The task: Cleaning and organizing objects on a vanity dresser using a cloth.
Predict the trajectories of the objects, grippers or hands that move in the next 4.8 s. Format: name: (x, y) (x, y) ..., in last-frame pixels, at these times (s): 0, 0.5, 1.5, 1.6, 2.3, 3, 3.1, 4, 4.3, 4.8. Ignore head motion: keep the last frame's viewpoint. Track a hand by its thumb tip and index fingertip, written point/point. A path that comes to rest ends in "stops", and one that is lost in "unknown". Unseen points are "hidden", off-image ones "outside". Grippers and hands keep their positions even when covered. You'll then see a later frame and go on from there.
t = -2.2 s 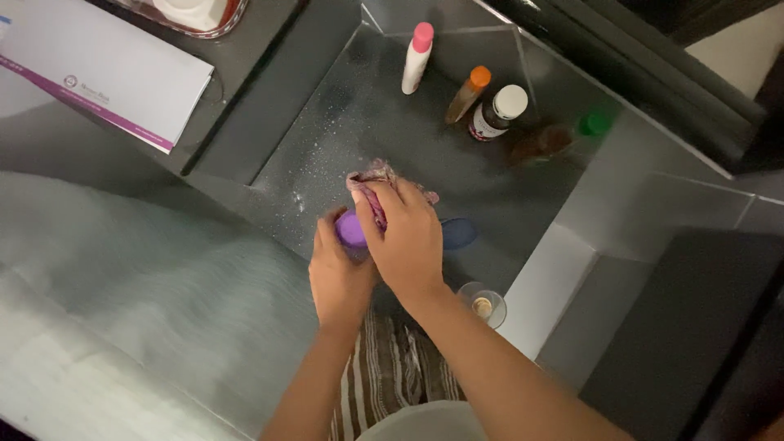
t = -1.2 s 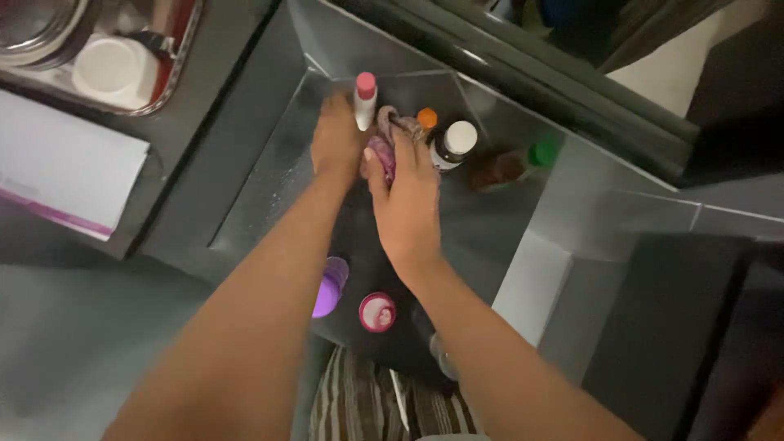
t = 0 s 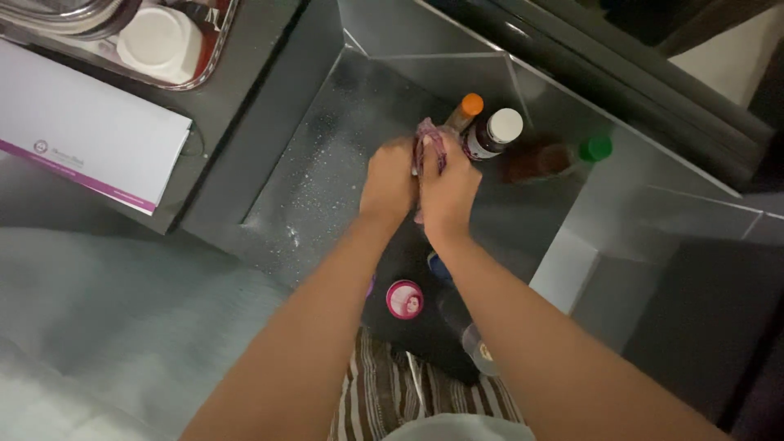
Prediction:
mauve patterned cloth: (428, 145) (439, 167) (453, 153) (446, 164) (417, 175) (551, 179) (562, 178) (548, 180) (534, 178) (503, 131)
white bottle with pink cap: hidden hidden (491, 203) (493, 205) hidden hidden hidden (564, 244) stops
slim bottle with orange cap: (463, 115) (463, 115) (463, 115) (463, 115) (463, 115) (463, 115) (463, 115) (463, 115) (466, 107) (482, 146)
left hand: (419, 160)/(416, 153) (428, 172)/(431, 159) (479, 209)/(470, 190) (484, 211)/(483, 188) (460, 226)/(458, 215) (509, 240)/(515, 226) (517, 242)/(519, 229) (454, 149)/(437, 125) (465, 131)/(442, 107) (479, 173)/(462, 154)
right hand: (431, 138)/(437, 130) (463, 150)/(452, 149) (443, 223)/(439, 206) (443, 225)/(438, 207) (459, 202)/(445, 202) (530, 172)/(544, 189) (538, 170)/(555, 187) (525, 186)/(541, 178) (510, 187)/(525, 176) (478, 131)/(513, 98)

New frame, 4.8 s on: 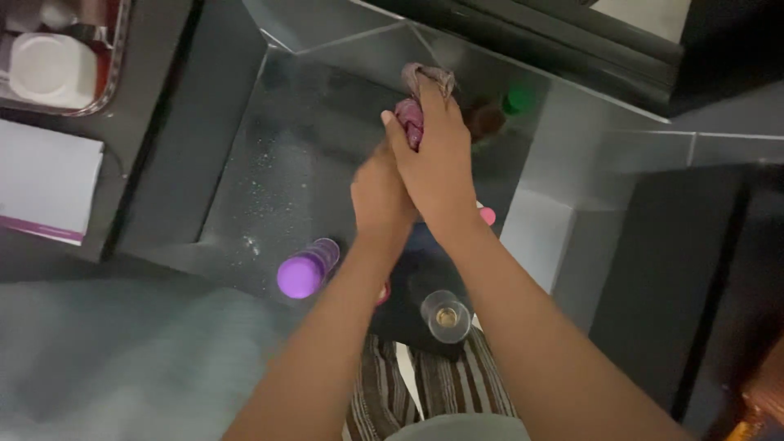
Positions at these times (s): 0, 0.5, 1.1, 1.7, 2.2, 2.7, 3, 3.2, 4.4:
mauve patterned cloth: (414, 113) (411, 126) (441, 187) (449, 180) (430, 191) (467, 163) (457, 163) (452, 161) (435, 112)
slim bottle with orange cap: (400, 132) (420, 182) (420, 161) (440, 141) (429, 144) (440, 154) hidden hidden (481, 182)
left hand: (413, 158)/(394, 142) (427, 185)/(416, 168) (414, 187)/(401, 152) (431, 176)/(421, 123) (408, 168)/(400, 137) (429, 167)/(423, 141) (455, 164)/(458, 160) (456, 179)/(463, 166) (419, 138)/(414, 136)
right hand: (390, 116)/(416, 77) (429, 72)/(428, 118) (422, 121)/(404, 127) (462, 113)/(430, 118) (451, 139)/(447, 133) (465, 141)/(460, 142) (449, 136)/(446, 130) (442, 136)/(443, 131) (398, 134)/(424, 93)

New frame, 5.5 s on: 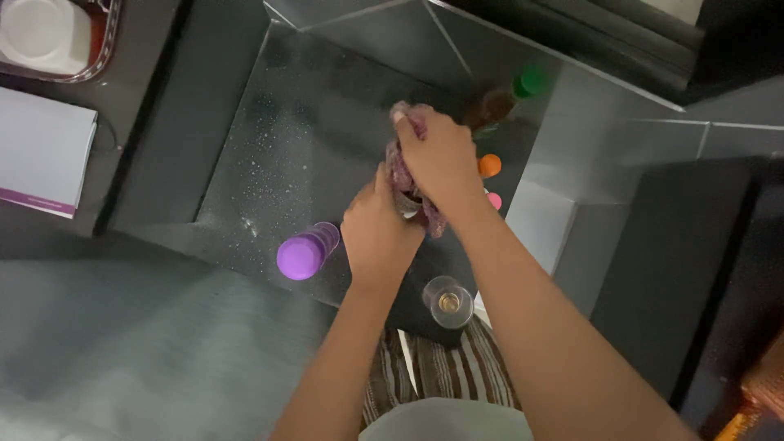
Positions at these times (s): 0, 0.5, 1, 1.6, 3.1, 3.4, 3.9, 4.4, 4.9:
mauve patterned cloth: (405, 162) (437, 165) (427, 195) (428, 189) (433, 151) (419, 161) (408, 152) (401, 160) (407, 177)
dark medicine bottle with white cap: (409, 202) (404, 178) (395, 152) (399, 151) (401, 135) (384, 146) (372, 140) (367, 138) (370, 123)
left hand: (423, 208)/(390, 166) (419, 199)/(385, 162) (411, 176)/(371, 135) (407, 156)/(384, 122) (404, 167)/(367, 103) (396, 168)/(371, 141) (367, 166)/(345, 131) (361, 157)/(341, 129) (393, 148)/(344, 107)
right hand: (399, 113)/(405, 117) (439, 113)/(433, 106) (424, 119)/(409, 135) (412, 131)/(423, 143) (389, 125)/(409, 130) (373, 143)/(405, 145) (368, 155)/(402, 158) (368, 160)/(389, 153) (431, 117)/(396, 112)

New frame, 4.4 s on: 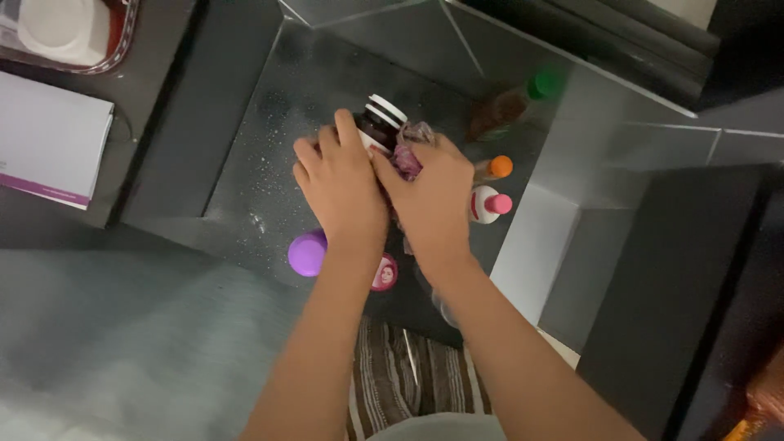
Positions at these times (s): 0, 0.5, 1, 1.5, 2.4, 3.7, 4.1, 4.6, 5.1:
mauve patterned cloth: (408, 156) (414, 172) (404, 225) (405, 205) (487, 211) outside outside outside (559, 2)
dark medicine bottle with white cap: (375, 132) (378, 118) (402, 110) (360, 151) (540, 186) outside outside outside outside
left hand: (368, 152)/(348, 123) (400, 143)/(351, 100) (430, 147)/(377, 85) (383, 176)/(342, 122) (482, 219)/(450, 122) outside (743, 353)/(755, 324) (673, 244)/(661, 229) (461, 58)/(518, 44)
right hand: (375, 155)/(396, 148) (440, 112)/(403, 105) (425, 147)/(408, 161) (431, 145)/(422, 168) (520, 143)/(503, 172) outside outside outside (476, 51)/outside

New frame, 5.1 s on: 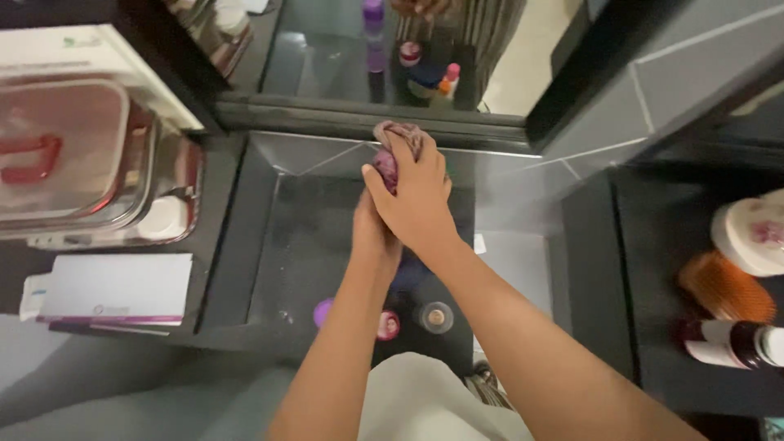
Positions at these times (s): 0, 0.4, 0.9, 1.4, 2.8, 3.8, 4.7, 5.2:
mauve patterned cloth: (391, 153) (332, 147) (296, 125) (268, 95) (287, 105) (282, 107) (277, 118) (296, 130)
left hand: (372, 177)/(397, 164) (318, 172)/(327, 169) (289, 143)/(291, 142) (274, 134)/(267, 126) (252, 118)/(252, 124) (252, 125)/(252, 129) (254, 143)/(246, 124) (265, 153)/(258, 121)
right hand: (368, 176)/(388, 134) (333, 181)/(323, 134) (307, 148)/(284, 108) (271, 119)/(257, 92) (269, 129)/(254, 106) (262, 134)/(254, 117) (237, 145)/(236, 124) (255, 158)/(255, 123)

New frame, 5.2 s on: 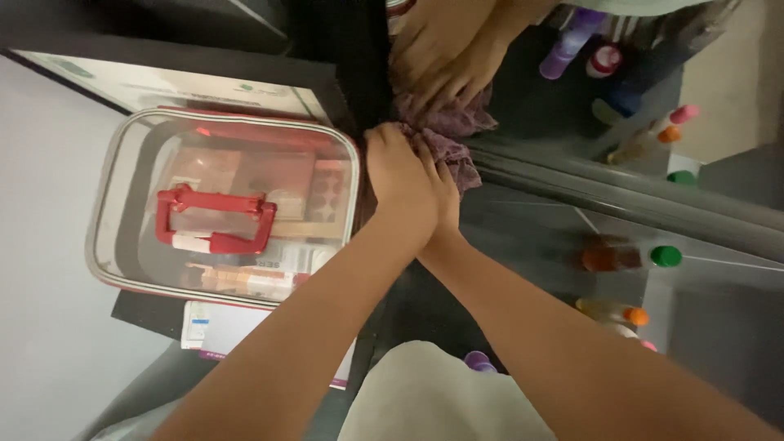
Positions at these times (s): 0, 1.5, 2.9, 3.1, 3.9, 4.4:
mauve patterned cloth: (451, 159) (450, 163) (420, 162) (389, 154) (424, 159) (510, 177)
left hand: (409, 183)/(402, 140) (423, 153)/(406, 143) (416, 184)/(401, 158) (401, 182)/(374, 152) (423, 175)/(411, 171) (510, 191)/(493, 182)
right hand: (391, 184)/(398, 141) (405, 202)/(398, 172) (430, 194)/(418, 164) (405, 187)/(393, 159) (434, 192)/(426, 165) (523, 211)/(519, 181)

